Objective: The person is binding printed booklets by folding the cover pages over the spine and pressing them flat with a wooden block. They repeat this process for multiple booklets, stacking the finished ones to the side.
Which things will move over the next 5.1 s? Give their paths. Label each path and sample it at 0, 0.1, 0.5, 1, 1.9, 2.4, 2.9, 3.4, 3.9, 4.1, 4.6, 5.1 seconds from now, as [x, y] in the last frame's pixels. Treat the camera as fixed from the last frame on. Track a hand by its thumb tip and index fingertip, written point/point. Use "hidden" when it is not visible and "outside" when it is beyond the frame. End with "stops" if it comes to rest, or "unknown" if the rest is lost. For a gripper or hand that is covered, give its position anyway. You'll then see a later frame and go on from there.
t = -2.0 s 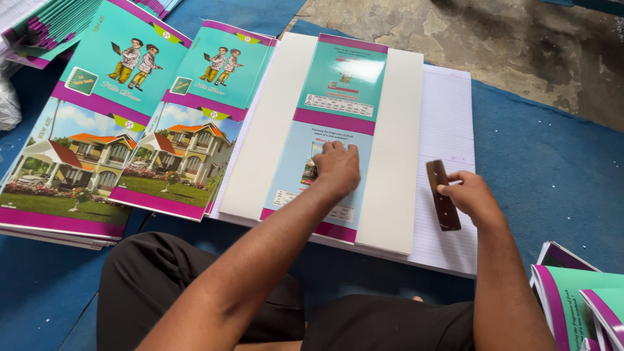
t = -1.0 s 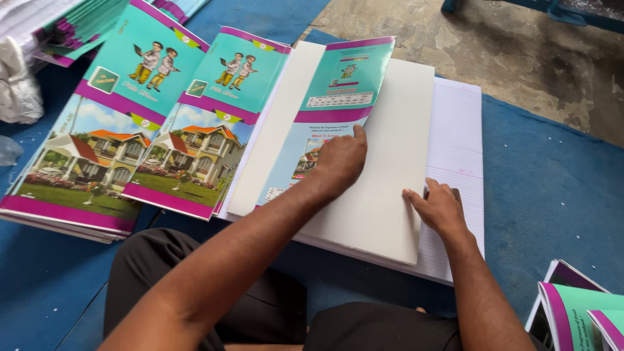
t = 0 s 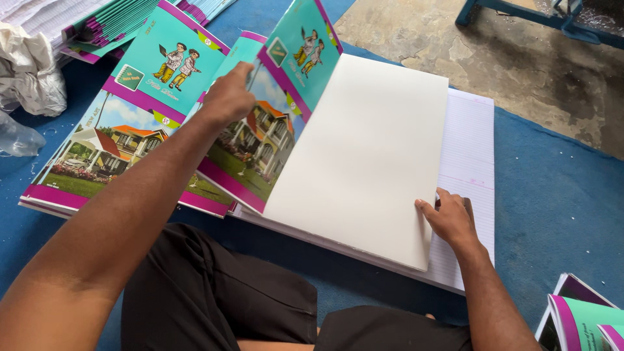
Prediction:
teal and purple printed booklet cover: [275, 105] [270, 107] [239, 113] [227, 117] stops
teal and purple printed booklet cover: [351, 156] [351, 156] [351, 156] [351, 156] [360, 146] [360, 150] [358, 149] [365, 149] [394, 155] [397, 156] [387, 157] [391, 150]
left hand: [244, 97]/[249, 65] [233, 98]/[237, 68] [195, 108]/[197, 85] [177, 118]/[176, 101] [268, 130]/[264, 119] [281, 136]/[276, 144] [277, 168]/[275, 165] [281, 170]/[276, 150] [300, 166]/[296, 160] [305, 168]/[301, 163] [308, 165]/[312, 155] [338, 153]/[327, 158]
right hand: [417, 202]/[430, 197] [417, 203]/[428, 199] [412, 197]/[430, 203] [410, 196]/[441, 194] [433, 183]/[443, 169] [436, 189]/[443, 177] [427, 201]/[433, 211] [454, 195]/[447, 195] [488, 176]/[482, 178] [482, 175]/[483, 159] [440, 171]/[457, 146] [386, 159]/[390, 133]

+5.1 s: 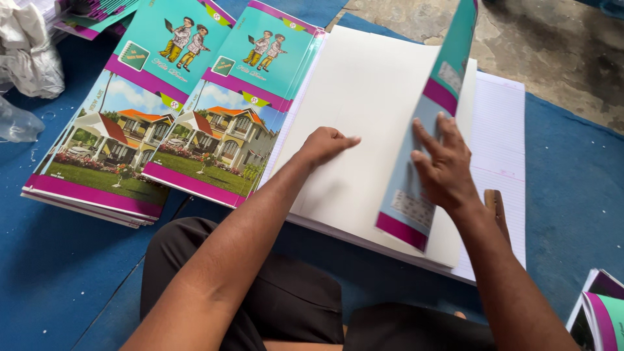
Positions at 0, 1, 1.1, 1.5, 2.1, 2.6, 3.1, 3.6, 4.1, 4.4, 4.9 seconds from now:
teal and purple printed booklet cover: [414, 141] [383, 118] [384, 118] [381, 122] [377, 125] [382, 127] [382, 127] [380, 124] stops
left hand: [358, 143]/[344, 148] [346, 126]/[346, 133] [345, 129]/[335, 136] [333, 138]/[327, 133] [325, 134]/[323, 128] [347, 148]/[349, 142] [369, 170]/[368, 134] [367, 180]/[369, 134] stops
right hand: [414, 152]/[418, 124] [384, 123]/[405, 94] [383, 125]/[403, 97] [373, 132]/[394, 103] [366, 134]/[386, 105] [366, 136]/[386, 107] [371, 135]/[384, 109] [373, 146]/[387, 116] [438, 147]/[442, 137] [479, 198]/[500, 181] [485, 213]/[494, 205]

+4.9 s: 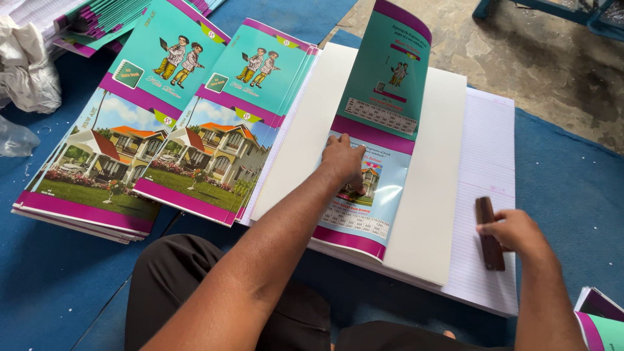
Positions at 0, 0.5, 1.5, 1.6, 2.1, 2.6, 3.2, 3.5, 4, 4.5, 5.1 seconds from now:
brown wooden block: [489, 234] [412, 177] [410, 112] [411, 106] [422, 80] [430, 67] [426, 89] [417, 116] [404, 172] [398, 236] [396, 261]
teal and purple printed booklet cover: [373, 137] [373, 139] [374, 140] [372, 143] [369, 155] [370, 156] [372, 155] [370, 148] [370, 145] [370, 149] [365, 150]
left hand: [361, 197]/[361, 149] [362, 196]/[363, 150] [362, 196]/[361, 148] [361, 196]/[361, 147] [361, 195]/[361, 144] [359, 196]/[359, 145] [363, 194]/[362, 143] [363, 196]/[362, 145] [365, 194]/[362, 142] [365, 194]/[363, 145] [370, 182]/[367, 165]
right hand: [477, 229]/[487, 220] [422, 188]/[418, 166] [419, 129]/[414, 112] [420, 123]/[415, 105] [428, 94]/[429, 77] [430, 77]/[436, 68] [428, 103]/[430, 88] [420, 127]/[419, 111] [409, 179]/[398, 163] [402, 239]/[387, 226] [405, 261]/[386, 252]

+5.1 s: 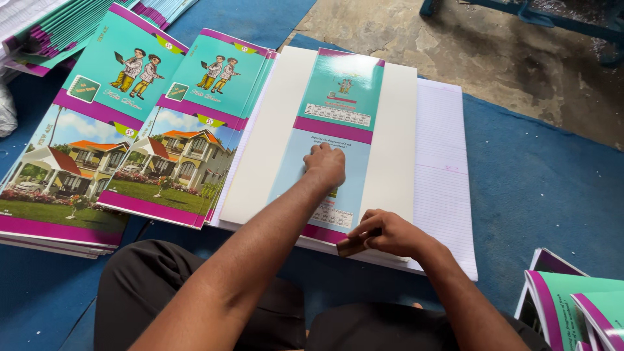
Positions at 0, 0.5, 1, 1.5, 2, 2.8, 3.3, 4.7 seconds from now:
brown wooden block: [359, 243] [433, 212] [432, 210] stops
teal and purple printed booklet cover: [330, 144] [328, 146] [322, 133] [290, 122] [246, 110] [187, 123] [174, 121] [174, 121]
teal and purple printed booklet cover: [390, 161] [390, 161] [390, 161] [390, 161] [390, 161] [390, 161] [308, 148] [334, 141]
left hand: [336, 174]/[333, 159] [364, 187]/[346, 153] [349, 158]/[345, 142] [295, 109]/[295, 103] [202, 95]/[203, 92] [118, 132]/[109, 117] [154, 128]/[153, 117] [285, 155]/[286, 147]
right hand: [372, 245]/[354, 238] [432, 206]/[434, 186] [405, 192]/[423, 184] [393, 195]/[405, 199] [395, 198]/[404, 201] [384, 194]/[418, 183] [402, 183]/[412, 172] [405, 152]/[407, 138]

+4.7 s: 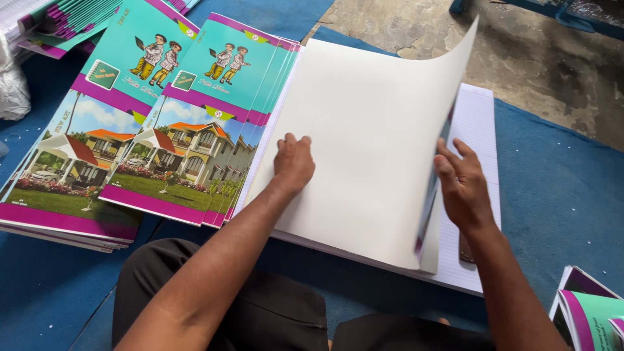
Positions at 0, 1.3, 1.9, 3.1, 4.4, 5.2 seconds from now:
teal and purple printed booklet cover: [375, 151] [360, 129] [358, 137] [358, 145] [356, 138] [360, 134]
left hand: [305, 156]/[306, 148] [322, 134]/[317, 139] [307, 140]/[303, 133] [313, 134]/[316, 131] [335, 185]/[338, 145] [341, 186]/[336, 143]
right hand: [439, 162]/[440, 146] [356, 129]/[373, 99] [351, 142]/[369, 111] [345, 148]/[362, 120] [348, 149]/[361, 125] [460, 201]/[487, 191]

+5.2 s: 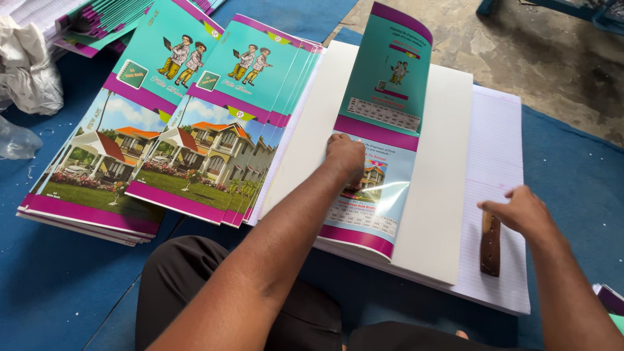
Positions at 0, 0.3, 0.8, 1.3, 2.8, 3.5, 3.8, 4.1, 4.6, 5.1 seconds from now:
brown wooden block: [490, 241] [494, 240] [456, 185] [415, 156] [434, 56] [425, 77] [422, 96] [421, 124] [414, 184] [416, 244]
teal and purple printed booklet cover: [376, 137] [377, 136] [378, 137] [374, 136] [372, 152] [370, 155] [369, 150] [371, 148] [371, 146] [372, 151]
left hand: [356, 189]/[352, 145] [356, 189]/[354, 144] [356, 189]/[357, 147] [352, 188]/[373, 140] [356, 182]/[371, 140] [367, 177]/[372, 142] [351, 187]/[372, 139] stops
right hand: [479, 208]/[508, 199] [481, 237]/[498, 240] [451, 194]/[444, 174] [412, 174]/[404, 153] [433, 80]/[437, 66] [426, 104]/[426, 87] [419, 120]/[417, 104] [416, 141]/[412, 124] [409, 194]/[398, 178] [409, 243]/[391, 227]

